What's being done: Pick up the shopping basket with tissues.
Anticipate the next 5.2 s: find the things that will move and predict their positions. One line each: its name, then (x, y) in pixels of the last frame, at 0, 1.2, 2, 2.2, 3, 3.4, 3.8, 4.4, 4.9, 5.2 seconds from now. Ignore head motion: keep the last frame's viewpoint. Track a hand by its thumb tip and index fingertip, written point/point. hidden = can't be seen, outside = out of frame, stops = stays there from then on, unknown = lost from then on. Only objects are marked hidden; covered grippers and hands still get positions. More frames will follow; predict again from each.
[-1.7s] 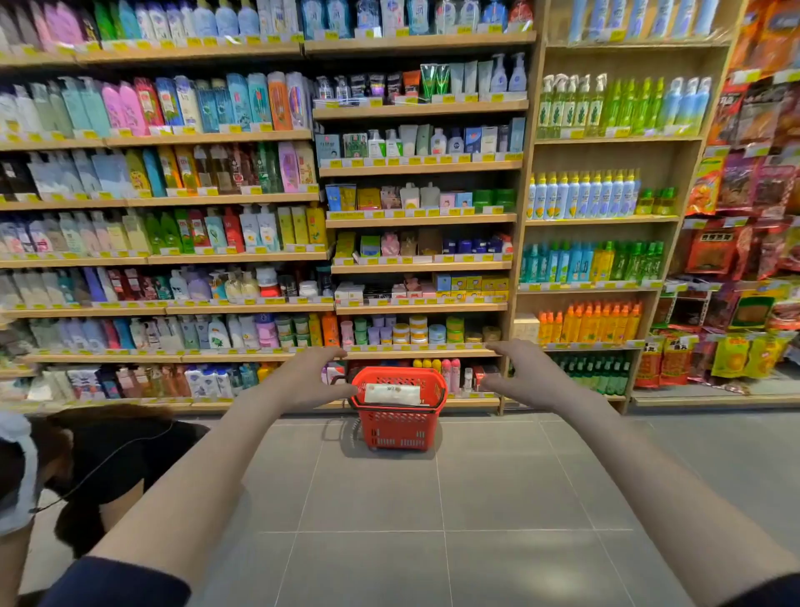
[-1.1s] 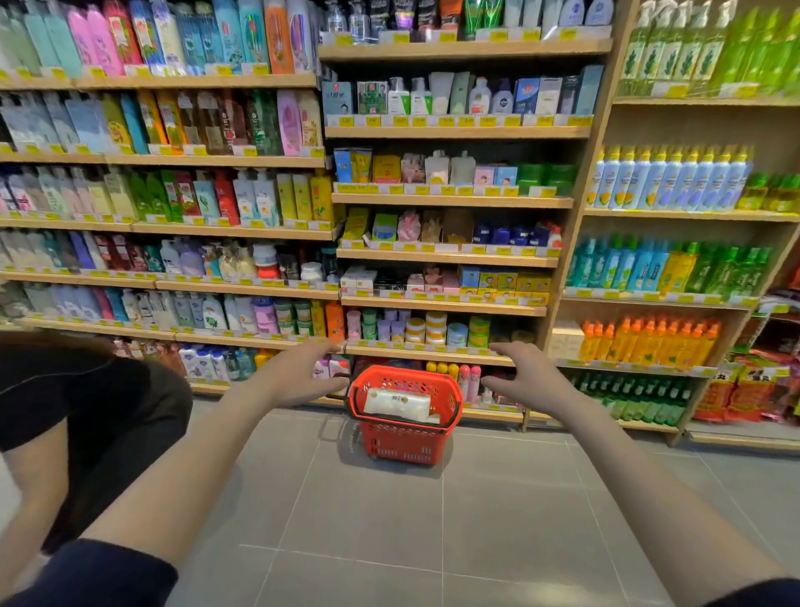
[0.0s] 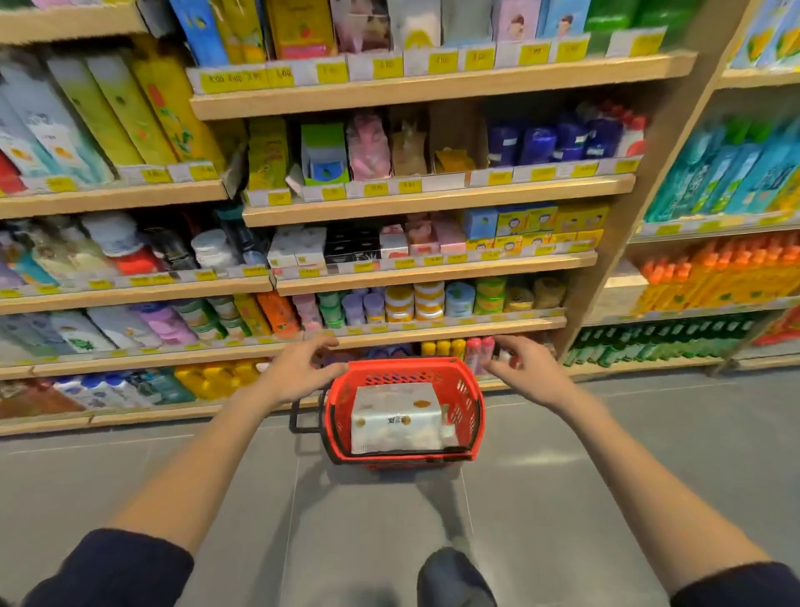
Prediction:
red shopping basket: (402, 413) (402, 430) (399, 417) (398, 400) (292, 389) (144, 412) (56, 402) (35, 364) outside outside
light blue tissue pack: (396, 418) (397, 414) (393, 395) (388, 379) (271, 380) (93, 424) outside (2, 353) outside outside
left hand: (353, 367)/(339, 345) (346, 395)/(329, 386) (345, 385)/(325, 366) (330, 368)/(308, 352) (123, 415)/(61, 413) outside outside outside outside outside
right hand: (478, 360)/(487, 342) (462, 402)/(470, 383) (451, 368)/(465, 354) (454, 348)/(462, 328) (353, 274)/(352, 250) (188, 272)/(185, 245) (65, 258)/(72, 234) (30, 228)/(16, 208) outside outside

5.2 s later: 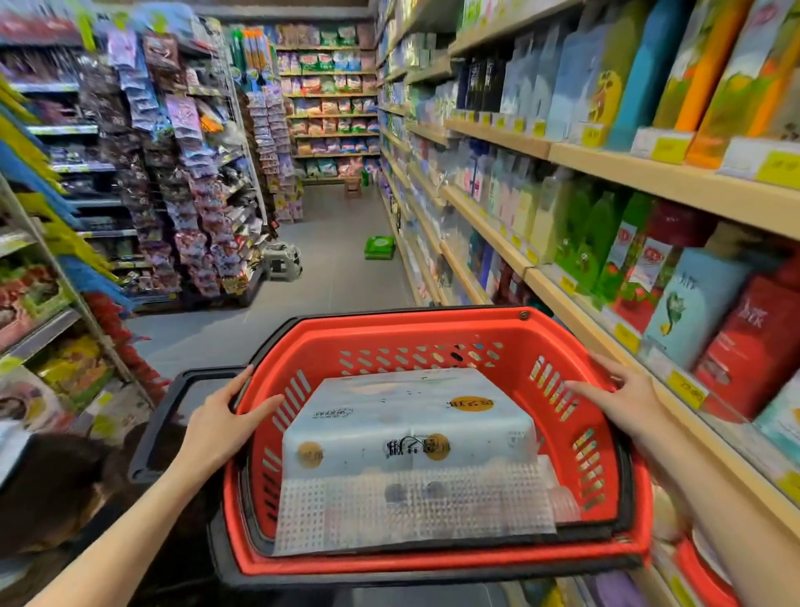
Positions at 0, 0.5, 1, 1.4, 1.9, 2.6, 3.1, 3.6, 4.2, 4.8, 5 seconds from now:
red shopping basket: (431, 447) (385, 344) (361, 262) (338, 227) (332, 209) (304, 195) (320, 200) (342, 202) (357, 211) (375, 256) (381, 266)
light blue tissue pack: (410, 451) (372, 337) (352, 255) (330, 220) (326, 201) (297, 186) (314, 190) (335, 191) (351, 196) (374, 241) (379, 252)
left hand: (284, 395)/(256, 362) (289, 297)/(266, 281) (294, 227)/(273, 222) (284, 190)/(269, 184) (289, 177)/(275, 175) (269, 163)/(261, 161) (295, 169)/(290, 168) (325, 172)/(325, 175) (358, 184)/(364, 184) (378, 226)/(384, 228) (383, 237)/(389, 237)
right hand: (564, 380)/(583, 348) (474, 288)/(493, 271) (420, 213)/(435, 208) (394, 196)/(404, 190) (373, 180)/(380, 176) (338, 176)/(348, 175) (350, 186)/(359, 186) (361, 188)/(373, 191) (359, 192)/(368, 202) (382, 246)/(391, 248) (388, 257)/(396, 260)

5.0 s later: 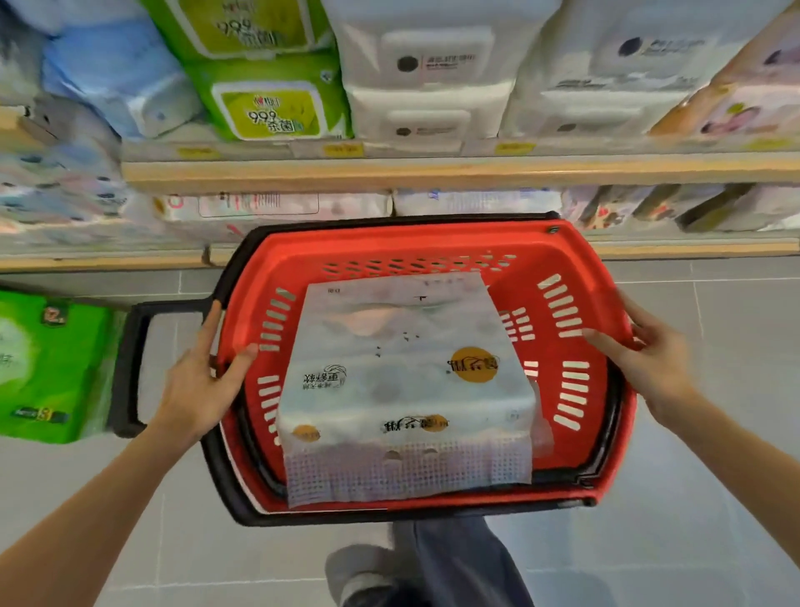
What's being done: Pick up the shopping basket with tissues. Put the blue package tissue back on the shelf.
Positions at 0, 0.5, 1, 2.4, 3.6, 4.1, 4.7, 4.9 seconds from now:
light blue tissue pack: (406, 378) (416, 362) (418, 366) (427, 380) hidden hidden hidden hidden
left hand: (260, 342)/(215, 296) (262, 327)/(231, 282) (277, 351)/(261, 303) (341, 389)/(316, 320) unknown
right hand: (584, 328)/(612, 284) (573, 316)/(607, 272) (539, 351)/(548, 289) (495, 356)/(481, 316) unknown

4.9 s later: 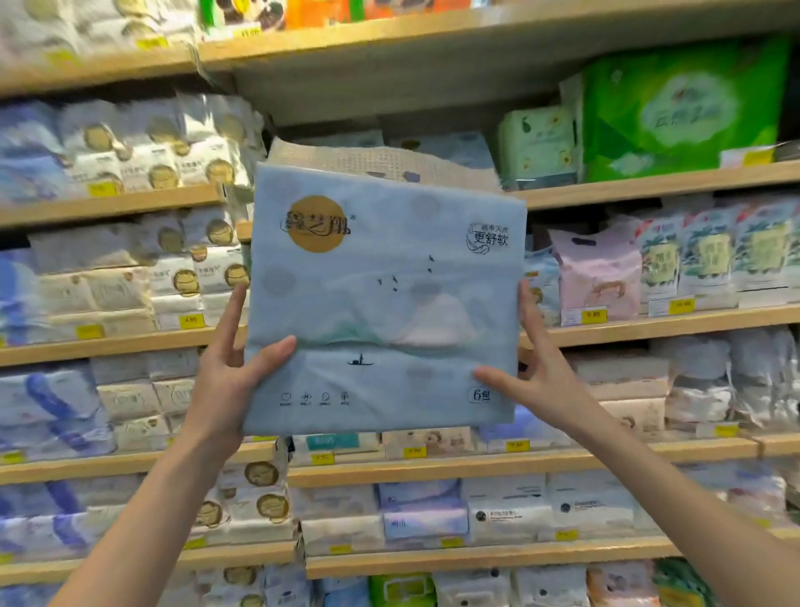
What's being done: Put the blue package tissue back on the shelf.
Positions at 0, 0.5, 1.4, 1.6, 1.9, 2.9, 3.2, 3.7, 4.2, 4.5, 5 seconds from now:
light blue tissue pack: (385, 298) (393, 167) (311, 103) (313, 124) (319, 150) (322, 163) stops
left hand: (300, 350)/(257, 277) (314, 204)/(300, 170) (268, 132)/(230, 77) (279, 151)/(242, 102) (282, 173)/(253, 128) (295, 192)/(266, 141) (293, 191)/(266, 141) (294, 184)/(263, 143) (299, 174)/(279, 149) (309, 198)/(294, 172) (347, 295)/(335, 266)
right hand: (474, 374)/(514, 277) (442, 236)/(482, 155) (360, 147)/(377, 68) (360, 161)/(373, 87) (365, 180)/(365, 115) (367, 186)/(366, 125) (370, 185)/(370, 127) (372, 184)/(370, 129) (381, 175)/(384, 135) (400, 194)/(402, 163) (453, 314)/(451, 270)

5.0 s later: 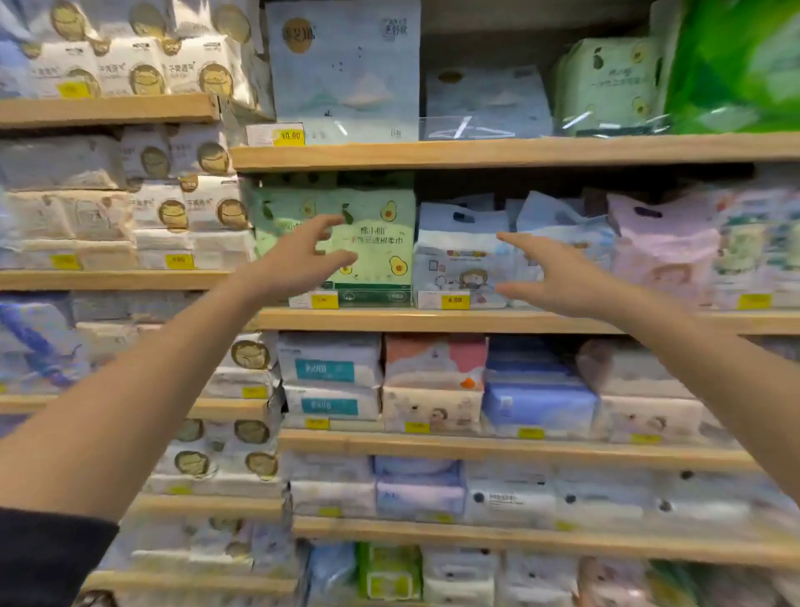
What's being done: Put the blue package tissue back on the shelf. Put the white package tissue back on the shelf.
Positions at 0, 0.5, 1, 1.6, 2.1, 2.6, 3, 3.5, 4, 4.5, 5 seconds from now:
pale blue and white tissue pack: hidden outside outside outside outside outside outside outside (522, 586) (527, 472) (563, 442)
left hand: (359, 248)/(347, 211) (393, 542)/(389, 464) outside outside outside outside outside outside (461, 597)/(461, 528) (438, 458)/(458, 406) (459, 389)/(459, 308)
right hand: (492, 287)/(495, 230) (569, 569)/(568, 477) outside outside outside outside outside outside outside/(599, 540) (604, 559)/(643, 464) (630, 514)/(636, 425)

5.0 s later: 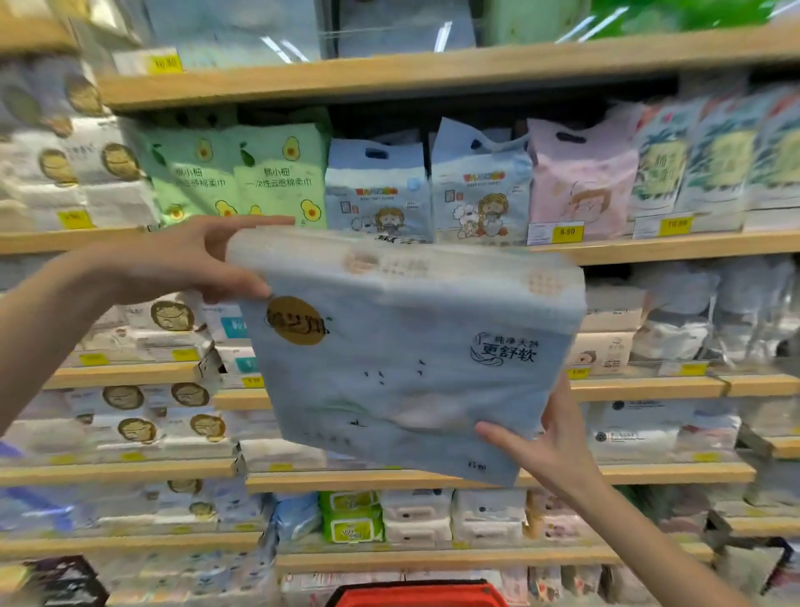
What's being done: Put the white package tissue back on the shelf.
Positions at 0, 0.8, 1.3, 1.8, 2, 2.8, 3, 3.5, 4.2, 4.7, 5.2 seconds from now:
pale blue and white tissue pack: (406, 357) (441, 69) outside outside outside outside outside outside outside stops
left hand: (262, 302)/(304, 228) (289, 157)/outside (245, 12)/outside outside outside outside outside (365, 13)/outside (353, 44)/outside (355, 36)/outside outside
right hand: (478, 422)/(514, 343) (596, 139)/(621, 80) outside outside outside outside (457, 1)/outside (455, 27)/outside (480, 31)/outside (472, 25)/outside (470, 1)/outside

